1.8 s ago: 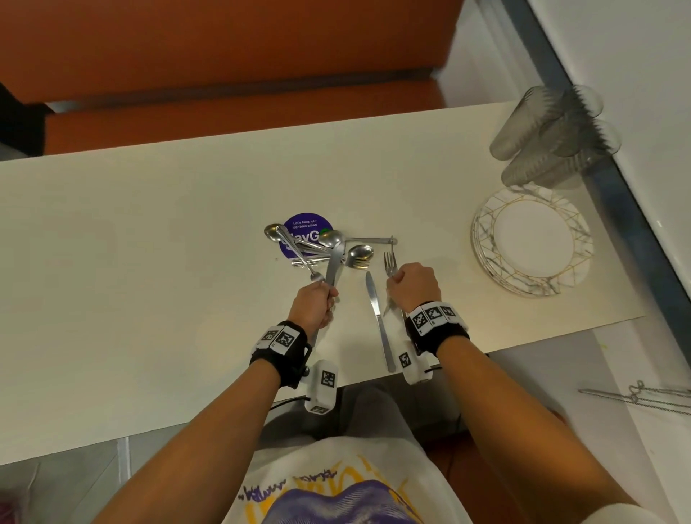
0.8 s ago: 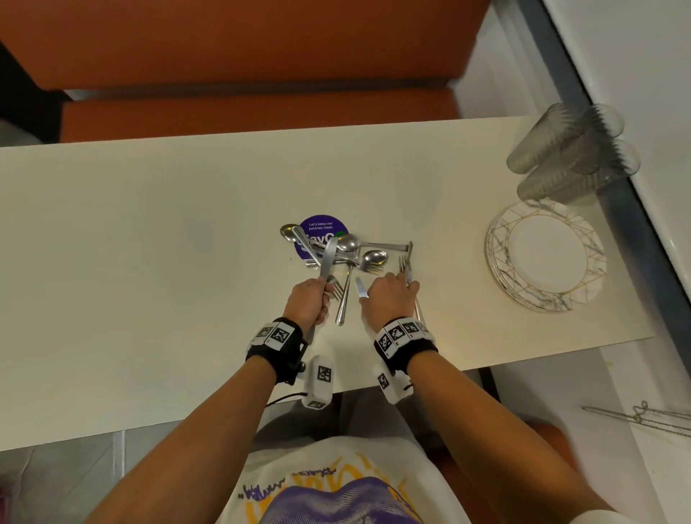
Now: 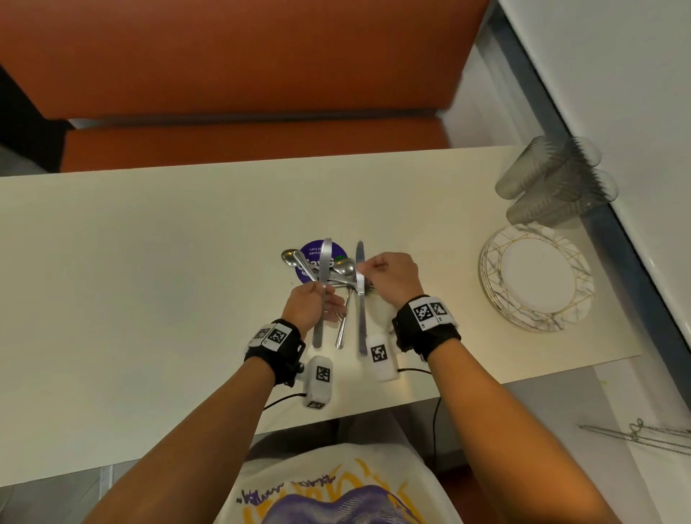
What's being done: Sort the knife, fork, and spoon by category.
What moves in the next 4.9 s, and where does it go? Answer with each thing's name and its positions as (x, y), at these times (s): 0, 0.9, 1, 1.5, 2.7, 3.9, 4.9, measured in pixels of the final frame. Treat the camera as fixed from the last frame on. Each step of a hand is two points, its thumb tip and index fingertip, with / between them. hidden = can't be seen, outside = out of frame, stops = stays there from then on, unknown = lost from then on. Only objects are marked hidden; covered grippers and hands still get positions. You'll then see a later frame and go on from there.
bunch of steel table knives: (322, 290) (345, 258) (348, 258) (361, 235) (325, 236) stops
steel table knife: (362, 295) (346, 255) (349, 254) hidden hidden hidden hidden
steel spoon: (306, 267) (306, 267) (306, 267) (306, 267) (306, 267) (316, 267) (292, 230)
left hand: (320, 288)/(334, 294) (343, 257)/(361, 262) (345, 257)/(364, 263) (359, 261)/(362, 257) (284, 244)/(292, 241) (299, 253)/(308, 250) (291, 246)/(300, 257)
right hand: (358, 264)/(362, 277) (363, 208)/(354, 203) (365, 207)/(355, 205) (388, 191)/(378, 193) (371, 235)/(361, 233) (366, 275)/(361, 268) (301, 235)/(294, 235)

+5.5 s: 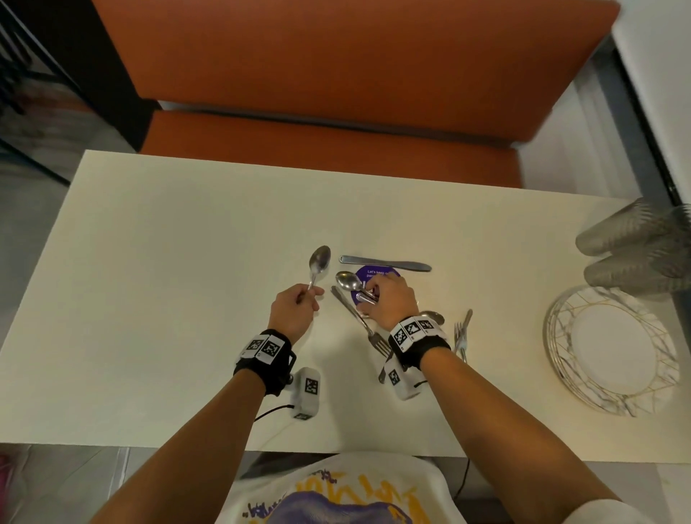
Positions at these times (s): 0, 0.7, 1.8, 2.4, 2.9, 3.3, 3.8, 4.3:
steel spoon: (313, 277) (329, 264) (377, 290) (386, 291) (404, 291) (413, 282) (431, 273) (442, 299)
steel spoon: (360, 288) (371, 269) (370, 288) hidden hidden hidden hidden hidden
steel spoon: hidden hidden hidden hidden (417, 319) (429, 316) (461, 303) (442, 297)
left hand: (308, 293)/(321, 295) (321, 282)/(334, 277) (370, 298)/(380, 301) (374, 299)/(386, 306) (383, 305)/(393, 310) (389, 291)/(399, 298) (400, 281)/(414, 287) (413, 306)/(434, 303)
right hand: (360, 303)/(368, 291) (379, 275)/(381, 273) (389, 269)/(391, 268) (405, 271)/(398, 269) (432, 322)/(438, 319) (449, 317)/(453, 315) (480, 266)/(480, 266) (457, 268)/(455, 263)

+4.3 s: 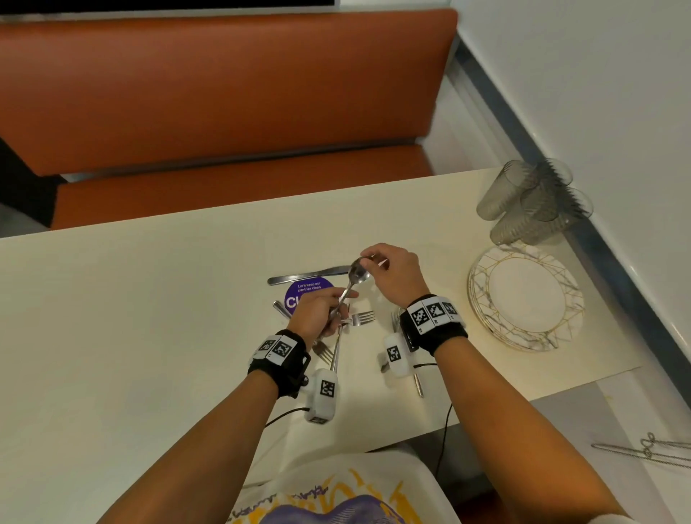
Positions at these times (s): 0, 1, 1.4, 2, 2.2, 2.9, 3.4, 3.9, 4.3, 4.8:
steel spoon: (345, 292) (360, 299) (345, 290) (369, 267) (366, 269) (365, 277) (325, 292) (317, 289) stops
steel spoon: (390, 344) (397, 345) (391, 317) (388, 260) (385, 262) hidden hidden hidden hidden hidden
left hand: (335, 306)/(355, 298) (349, 312)/(362, 321) (339, 304)/(352, 309) (363, 281)/(374, 284) (358, 288)/(370, 287) (360, 295)/(370, 290) (304, 305)/(306, 298) (294, 299)/(292, 292) (295, 296)/(294, 291) (291, 300)/(287, 288)
right hand: (365, 260)/(363, 257) (400, 336)/(388, 339) (395, 312)/(388, 315) (378, 265)/(376, 253) (390, 243)/(380, 241) (375, 260)/(367, 261) (355, 286)/(351, 285) (348, 283)/(345, 283) (348, 280)/(346, 280) (347, 279)/(350, 276)

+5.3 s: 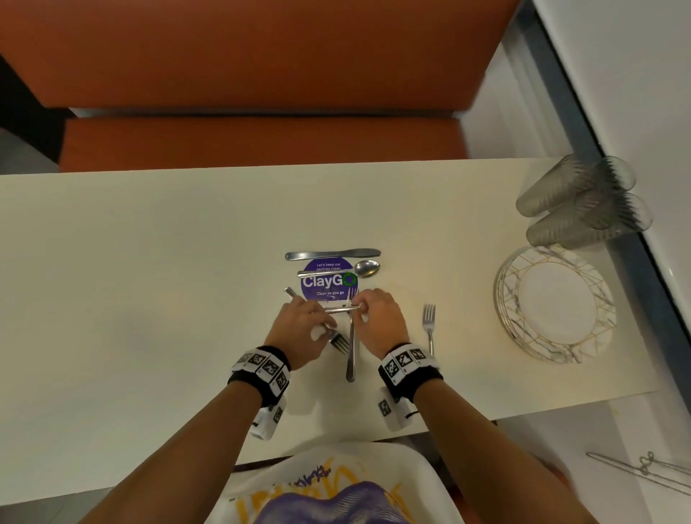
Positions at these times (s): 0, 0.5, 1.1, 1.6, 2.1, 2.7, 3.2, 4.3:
steel fork: (321, 322) (305, 353) (333, 326) (332, 314) (330, 281) (346, 306) (348, 306) (339, 320)
steel fork: (342, 309) (352, 315) (352, 315) (356, 311) (356, 306) (347, 291) (348, 290) hidden
steel fork: (352, 340) (352, 340) (352, 340) (352, 340) (352, 340) (352, 340) (352, 340) (342, 304)
left hand: (331, 335)/(333, 327) (317, 345)/(320, 341) (333, 315)/(341, 325) (326, 313)/(339, 319) (321, 286)/(335, 292) (336, 292)/(351, 302) (337, 293)/(353, 305) (333, 315)/(345, 323)
right hand: (353, 310)/(353, 305) (357, 333)/(358, 332) (357, 289)/(355, 286) (383, 316)/(390, 303) (389, 304)/(389, 302) (369, 262)/(367, 262) (367, 259)/(364, 254) (365, 282)/(369, 279)

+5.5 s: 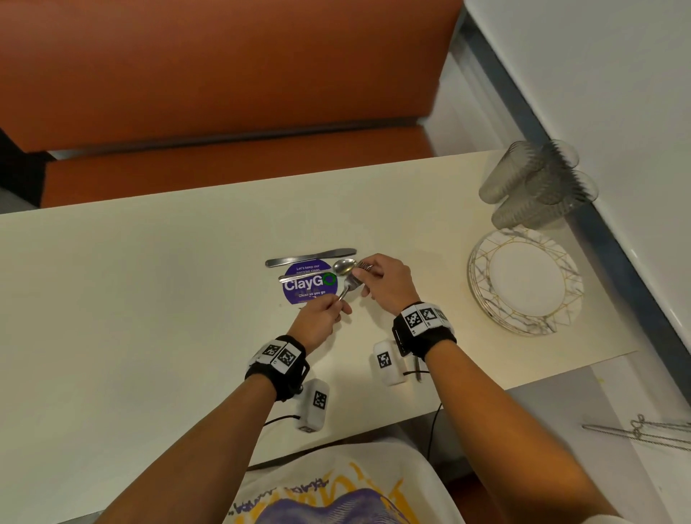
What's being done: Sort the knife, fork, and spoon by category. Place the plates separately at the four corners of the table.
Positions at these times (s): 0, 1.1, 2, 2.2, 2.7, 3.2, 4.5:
steel fork: (416, 359) (381, 291) hidden hidden hidden hidden hidden
steel fork: (339, 299) (368, 302) (318, 287) (317, 289) (315, 291) (324, 291) (324, 291)
white marbled gold-lined plate: (526, 280) (526, 280) (526, 280) (526, 280) (526, 280) (526, 280) (504, 285)
stack of white marbled plates: (523, 283) (523, 283) (523, 283) (523, 283) (523, 283) (523, 283) (507, 286)
left hand: (336, 302)/(348, 312) (365, 296)/(379, 304) (304, 296)/(306, 289) (296, 292)/(298, 288) (296, 300)/(295, 293) (379, 276)/(382, 276) (471, 284)/(450, 278)
right hand: (357, 269)/(359, 268) (391, 258)/(392, 255) (347, 281)/(348, 276) (340, 288)/(342, 284) (340, 285)/(344, 281) (433, 279)/(426, 277) (530, 270)/(541, 265)

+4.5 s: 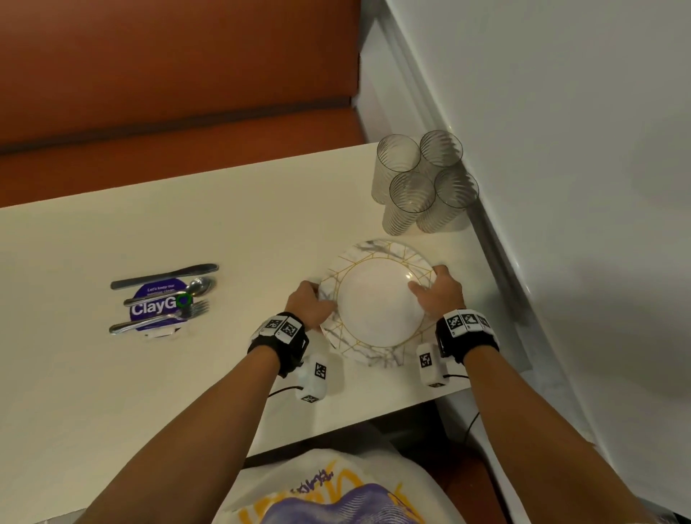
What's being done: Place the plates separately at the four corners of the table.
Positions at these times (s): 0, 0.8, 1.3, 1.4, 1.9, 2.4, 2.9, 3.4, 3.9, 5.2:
white marbled gold-lined plate: (380, 301) (196, 280) (263, 202) (264, 206) (270, 212) (264, 211) (251, 216) stops
white marbled gold-lined plate: hidden (153, 315) (37, 295) (24, 295) (42, 297) (77, 300) (106, 323) (205, 339) (279, 376) (234, 417)
stack of white marbled plates: (378, 305) (165, 315) (51, 296) (38, 297) (54, 301) (90, 302) (131, 320) (96, 379) (73, 410) (5, 425)
left hand: (339, 303)/(324, 294) (101, 301)/(121, 311) outside outside outside (26, 315)/(32, 316) (70, 317)/(77, 325) outside/(39, 378) outside/(18, 407) outside
right hand: (412, 283)/(429, 275) (247, 253)/(257, 248) (303, 226)/(315, 211) (304, 228)/(316, 214) (303, 238)/(312, 242) (292, 238)/(310, 235) (182, 273)/(209, 261) (272, 314)/(280, 307) (334, 371)/(343, 369) (101, 366)/(111, 373)

